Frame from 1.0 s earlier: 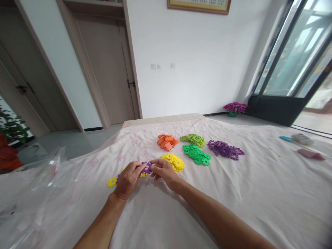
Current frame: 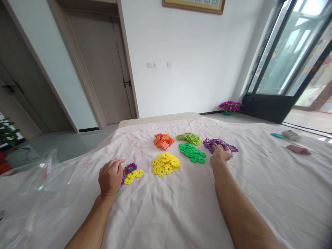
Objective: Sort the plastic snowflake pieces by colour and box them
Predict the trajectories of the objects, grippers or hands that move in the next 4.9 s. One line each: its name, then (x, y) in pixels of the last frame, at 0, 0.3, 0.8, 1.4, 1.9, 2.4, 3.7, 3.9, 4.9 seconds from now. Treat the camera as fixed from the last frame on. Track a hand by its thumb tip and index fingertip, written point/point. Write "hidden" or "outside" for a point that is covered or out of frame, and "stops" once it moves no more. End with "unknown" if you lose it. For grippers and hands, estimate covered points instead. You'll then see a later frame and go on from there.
yellow round snowflake piece: (140, 173) (140, 173) (140, 173) (136, 175) (159, 155) hidden hidden hidden hidden
solid purple square piece: (124, 178) (124, 178) (124, 178) (124, 178) (124, 178) (124, 178) (130, 185) (136, 176) (226, 148)
left hand: (119, 165)/(124, 161) (117, 166)/(121, 162) (121, 161)/(126, 159) (117, 160)/(121, 160) (113, 161)/(117, 159) (115, 160)/(121, 158) (126, 163)/(130, 160) (127, 164)/(130, 161) (129, 166)/(132, 162)
right hand: (217, 145)/(225, 144) (211, 142)/(217, 139) (147, 172)/(143, 169) (141, 179)/(141, 179) (162, 154)/(160, 156) (162, 156)/(158, 154) (134, 187)/(130, 184) (142, 174)/(136, 172) (225, 146)/(228, 141)

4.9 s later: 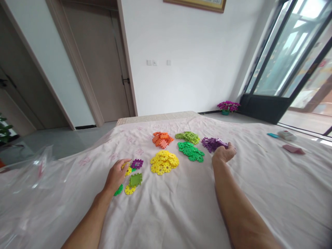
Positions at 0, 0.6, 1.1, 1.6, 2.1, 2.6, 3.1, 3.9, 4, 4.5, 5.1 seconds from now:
purple square lattice piece: (137, 164) (137, 164) (134, 162) (137, 163) (184, 136) (209, 144) hidden hidden hidden hidden hidden
lime green square piece: (136, 180) (136, 180) (136, 180) (136, 180) (136, 180) (136, 180) (136, 180) (134, 179) (135, 175) (187, 143) hidden
left hand: (128, 164)/(131, 160) (132, 165)/(133, 161) (131, 165)/(130, 163) (135, 164)/(135, 164) (124, 163)/(127, 160) (120, 163)/(123, 161) (122, 165)/(125, 163) stops
right hand: (224, 145)/(226, 140) (221, 141)/(226, 139) (193, 141)/(191, 136) (147, 158)/(144, 160) (188, 137)/(187, 133) (209, 147)/(208, 142) (199, 142)/(195, 138) (137, 184)/(137, 183) (139, 177)/(139, 179) (187, 137)/(186, 136) (183, 139)/(182, 134)

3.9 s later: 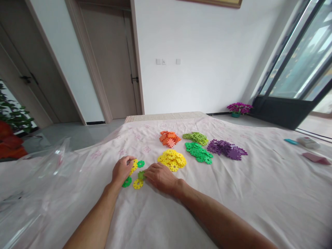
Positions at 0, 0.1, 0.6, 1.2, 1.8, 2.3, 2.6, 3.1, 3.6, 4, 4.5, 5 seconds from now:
lime green square piece: (142, 176) (143, 172) (195, 144) hidden hidden hidden hidden hidden hidden hidden hidden hidden
yellow round snowflake piece: (138, 184) (138, 184) (138, 184) (138, 184) (137, 184) (137, 184) (140, 184) (167, 155) hidden hidden hidden hidden
left hand: (132, 161)/(135, 160) (132, 161)/(135, 160) (132, 161)/(135, 160) (132, 161)/(135, 159) (131, 161)/(135, 159) (131, 161)/(135, 159) (131, 161)/(135, 159) (129, 160)/(133, 158) (136, 166)/(131, 162) (132, 161)/(132, 161) (125, 160)/(126, 157) (127, 161)/(127, 157)
right hand: (145, 180)/(145, 179) (148, 174)/(147, 175) (195, 138)/(195, 136) (192, 139)/(191, 135) (137, 191)/(140, 183) (137, 191)/(137, 181) (140, 188)/(140, 180) (165, 159)/(163, 157) (160, 168)/(155, 170) (160, 169)/(155, 172) (150, 176)/(147, 165) (142, 177)/(139, 163)

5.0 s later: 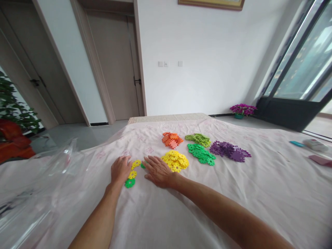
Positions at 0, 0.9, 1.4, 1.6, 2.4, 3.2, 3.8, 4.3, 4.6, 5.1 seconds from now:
green round snowflake piece: (143, 165) (177, 144) hidden hidden hidden hidden hidden hidden hidden hidden
yellow round snowflake piece: (137, 163) (137, 163) (137, 163) (137, 163) (138, 171) (166, 150) hidden hidden hidden hidden
yellow round snowflake piece: (132, 174) (132, 174) (132, 174) (132, 174) (132, 174) (132, 174) (132, 174) (129, 180) (134, 182) hidden
right hand: (145, 177)/(142, 163) (180, 145)/(177, 141) (193, 145)/(189, 141) (175, 149)/(169, 148) (138, 175)/(139, 171) (167, 151)/(165, 151) (164, 153)/(159, 152) (132, 192)/(126, 178) (135, 185)/(135, 184) (162, 155)/(159, 154)

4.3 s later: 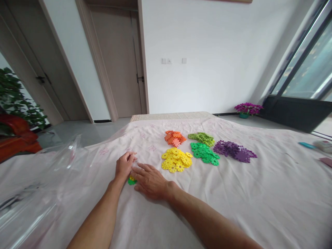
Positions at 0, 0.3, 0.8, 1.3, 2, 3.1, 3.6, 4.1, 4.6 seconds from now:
green round snowflake piece: (132, 182) (132, 182) (132, 182) (132, 182) (133, 189) hidden hidden hidden hidden
pile of yellow snowflake pieces: (176, 160) (176, 160) (176, 160) (176, 160) (176, 160) (176, 160) (180, 160) (187, 164) (190, 157)
left hand: (134, 154)/(136, 154) (134, 154)/(136, 154) (134, 154)/(136, 154) (134, 154)/(136, 154) (134, 154)/(135, 153) (141, 157)/(140, 153) (170, 180)/(162, 153) (167, 178)/(163, 154) (168, 176)/(164, 154)
right hand: (135, 189)/(129, 176) (138, 182)/(138, 182) (165, 154)/(162, 152) (147, 172)/(142, 168) (133, 194)/(132, 190) (189, 144)/(185, 143) (172, 151)/(171, 152) (180, 143)/(178, 138) (210, 144)/(200, 141)

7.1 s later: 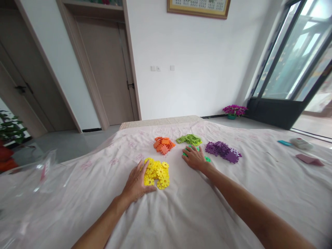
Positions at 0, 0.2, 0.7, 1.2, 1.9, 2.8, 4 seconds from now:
pile of yellow snowflake pieces: (157, 174) (157, 173) (162, 169) (166, 167) (162, 168) stops
left hand: (156, 188)/(148, 162) (156, 188)/(150, 160) (166, 185)/(159, 158) (169, 179)/(161, 155) (146, 170)/(142, 160) (124, 168)/(125, 162) (25, 166)/(15, 155)
right hand: (183, 156)/(183, 152) (176, 163)/(176, 155) (167, 181)/(167, 163) (176, 170)/(173, 163) (187, 158)/(196, 147) (178, 163)/(172, 162) (176, 164)/(172, 162)

